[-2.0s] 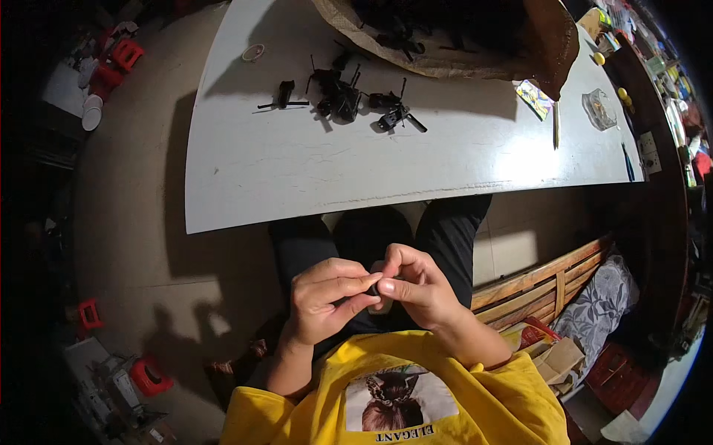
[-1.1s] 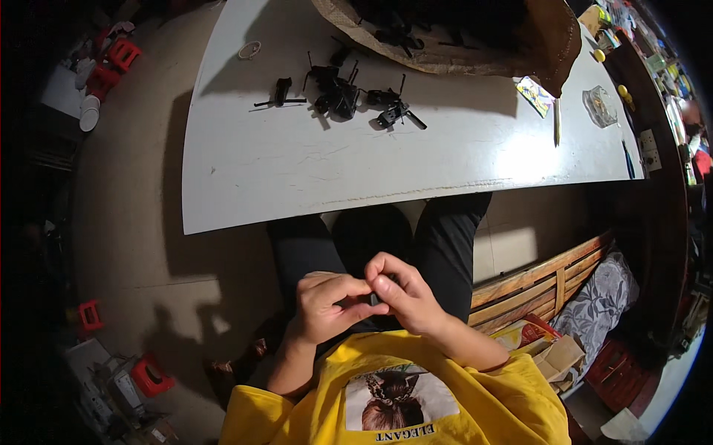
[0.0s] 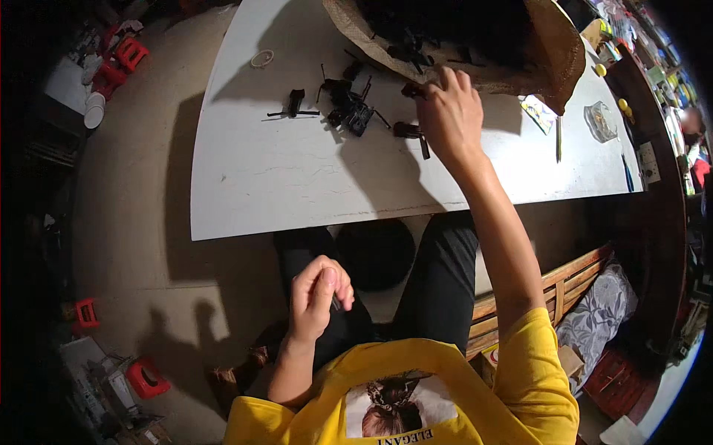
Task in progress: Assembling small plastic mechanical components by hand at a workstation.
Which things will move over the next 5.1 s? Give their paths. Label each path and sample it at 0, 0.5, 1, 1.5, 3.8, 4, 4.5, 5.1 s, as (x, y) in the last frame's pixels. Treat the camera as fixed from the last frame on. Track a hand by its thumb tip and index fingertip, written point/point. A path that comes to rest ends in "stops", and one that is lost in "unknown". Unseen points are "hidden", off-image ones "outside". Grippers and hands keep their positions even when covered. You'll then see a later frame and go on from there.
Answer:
black plastic part with thin rods: (413, 90) (360, 291) (360, 299) (366, 291) hidden hidden hidden hidden
black plastic part with thin rods: (408, 131) (408, 131) (408, 131) (408, 131) (386, 274) (388, 281) (391, 278) (403, 290)
left hand: (333, 270)/(340, 286) (369, 300)/(365, 281) (385, 311)/(378, 289) (368, 289)/(369, 285) (380, 286)/(375, 265) (384, 296)/(378, 272) (385, 285)/(390, 276) (393, 310)/(386, 287)
right hand: (425, 102)/(430, 90) (383, 292)/(370, 277) (373, 310)/(385, 285) (371, 306)/(383, 287) (418, 279)/(403, 239) (398, 275)/(374, 255) (397, 274)/(390, 260) (409, 278)/(395, 282)

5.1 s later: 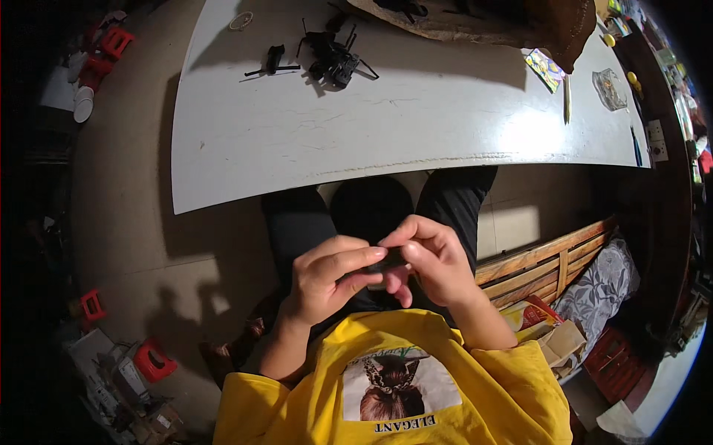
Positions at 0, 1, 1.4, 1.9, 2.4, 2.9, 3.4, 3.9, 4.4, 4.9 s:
black plastic part with thin rods: (387, 260) (336, 265) hidden hidden hidden hidden hidden hidden hidden hidden
black plastic part with thin rods: (342, 73) (342, 73) (374, 97) (402, 121) (379, 206) (368, 215) (357, 228) (363, 271) (365, 265) hidden
black plastic part with thin rods: hidden hidden (361, 71) (428, 100) (428, 100) (428, 100) (428, 100) (428, 100) (428, 100) (421, 112)
black plastic part with thin rods: hidden hidden (373, 53) (395, 64) stops
left hand: (384, 279)/(376, 253) (330, 259)/(335, 252) (324, 232)/(330, 258) (359, 188)/(351, 171) (372, 214)/(373, 191) (378, 221)/(381, 208) (363, 229)/(369, 223) (385, 289)/(370, 263) (386, 280)/(387, 257) (347, 229)/(348, 216)
right hand: (401, 243)/(386, 247) (369, 85)/(360, 65) (399, 96)/(388, 81) (413, 134)/(417, 118) (411, 185)/(377, 159) (388, 203)/(377, 183) (373, 241)/(377, 221) (387, 260)/(376, 254) (396, 247)/(400, 225) (422, 121)/(412, 99)

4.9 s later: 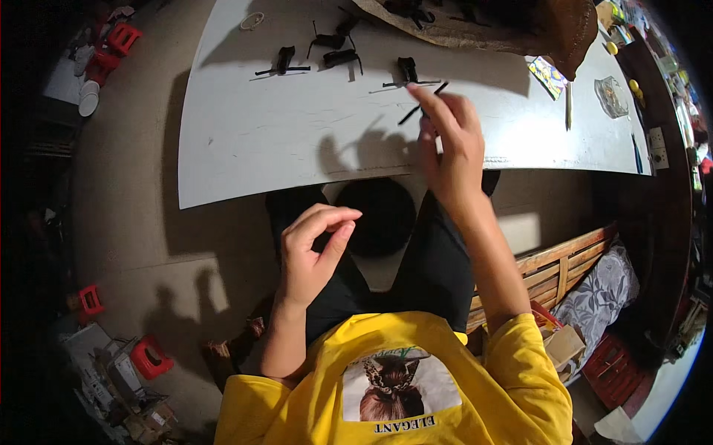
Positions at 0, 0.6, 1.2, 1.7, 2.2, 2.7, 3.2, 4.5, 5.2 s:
black plastic part with thin rods: (430, 115) (364, 233) (366, 238) (388, 255) (375, 313) hidden hidden hidden hidden
black plastic part with thin rods: (407, 70) (407, 70) (407, 70) (407, 70) (407, 70) (401, 97) (362, 222) (388, 248) (378, 283)
left hand: (354, 227)/(355, 214) (383, 243)/(377, 216) (358, 233)/(365, 232) (395, 278)/(377, 247) (376, 325)/(386, 302) (329, 225)/(336, 234) (360, 230)/(363, 211) (386, 270)/(374, 239) (386, 295)/(390, 274)
right hand: (431, 124)/(421, 103) (377, 223)/(378, 239) (370, 250)/(375, 234) (408, 243)/(386, 240) (384, 319)/(384, 314) (406, 121)/(401, 103) (384, 230)/(355, 192) (415, 235)/(392, 234) (388, 287)/(389, 280)

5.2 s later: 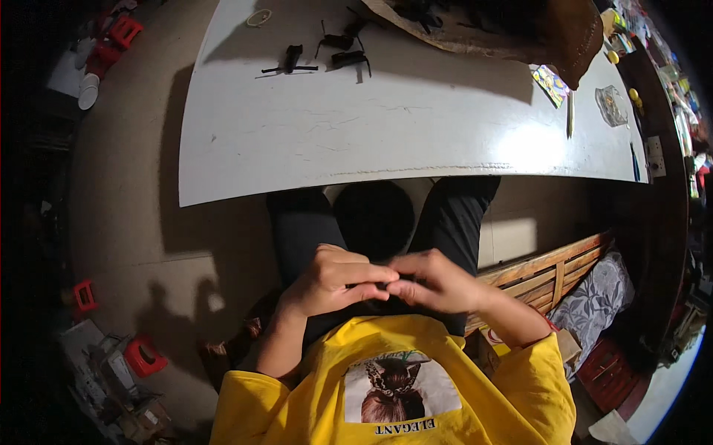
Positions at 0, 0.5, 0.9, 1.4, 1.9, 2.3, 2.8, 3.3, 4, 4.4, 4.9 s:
black plastic part with thin rods: (293, 58) (296, 59) (337, 99) (335, 239) (374, 253) (405, 263) (393, 297) hidden hidden hidden hidden
black plastic part with thin rods: (348, 59) (348, 59) (348, 59) (348, 59) (348, 59) (348, 59) (348, 59) (401, 111) (393, 235) (407, 251) (410, 274)
black plastic part with thin rods: (338, 42) (356, 63) (370, 80) stops
left hand: (388, 297)/(392, 276) (374, 266)/(383, 241) (366, 254)/(370, 234) (343, 245)/(339, 222) (353, 245)/(356, 244) (399, 282)/(384, 259) (394, 309)/(397, 286) (378, 257)/(391, 216) (397, 243)/(391, 225) (385, 246)/(386, 239) (406, 293)/(390, 269)
right hand: (391, 290)/(390, 283) (291, 73)/(290, 42) (349, 128)/(333, 113) (350, 237)/(338, 222) (361, 264)/(360, 241) (417, 257)/(399, 255) (399, 303)/(393, 296) (412, 130)/(413, 106) (399, 229)/(398, 248) (394, 250)/(403, 237) (411, 267)/(397, 261)

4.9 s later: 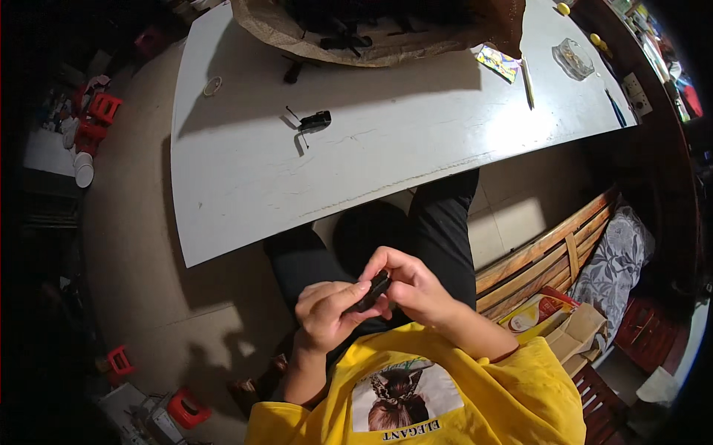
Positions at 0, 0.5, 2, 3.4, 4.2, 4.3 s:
black plastic part with thin rods: (372, 291) (365, 332) hidden hidden hidden hidden
black plastic part with thin rods: (315, 121) (315, 121) (350, 277) (372, 333) (339, 303) (336, 298)
black plastic part with thin rods: (293, 72) (293, 72) (293, 72) (293, 72) (297, 96) (293, 108)
left hand: (383, 308)/(363, 289) (371, 345)/(371, 323) (374, 280)/(361, 267) (381, 341)/(381, 322) (329, 271)/(342, 289) (334, 270)/(345, 288)
right hand: (379, 284)/(369, 281) (373, 339)/(374, 332) (360, 259)/(344, 246) (385, 334)/(383, 342) (311, 102)/(300, 91) (313, 110)/(305, 100)

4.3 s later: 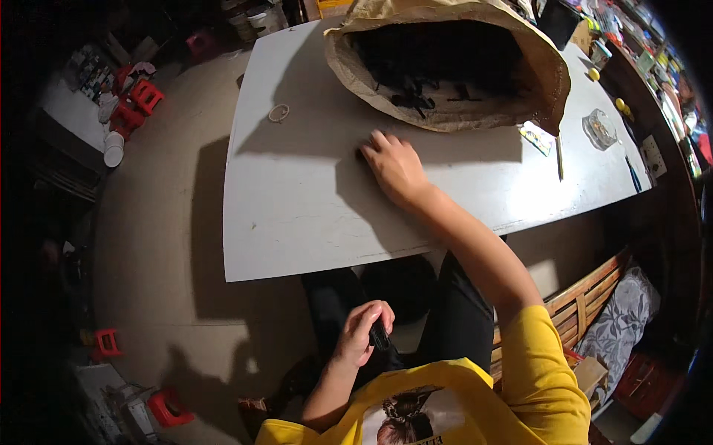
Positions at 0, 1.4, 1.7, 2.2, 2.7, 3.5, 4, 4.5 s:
black plastic part with thin rods: (362, 154) (419, 321) (434, 326) (413, 364) hidden hidden hidden hidden
left hand: (380, 309)/(386, 326) (424, 322)/(423, 306) (439, 336)/(428, 323) (419, 378)/(420, 361) (414, 322)/(420, 294) (421, 178)/(423, 183) (421, 183)/(421, 185) (418, 188)/(420, 185)
right hand: (379, 158)/(371, 147) (428, 312)/(429, 306) (440, 299)/(432, 316) (423, 367)/(416, 372) (423, 314)/(421, 296) (390, 88)/(392, 46) (391, 92)/(399, 64) (399, 103)/(405, 78)

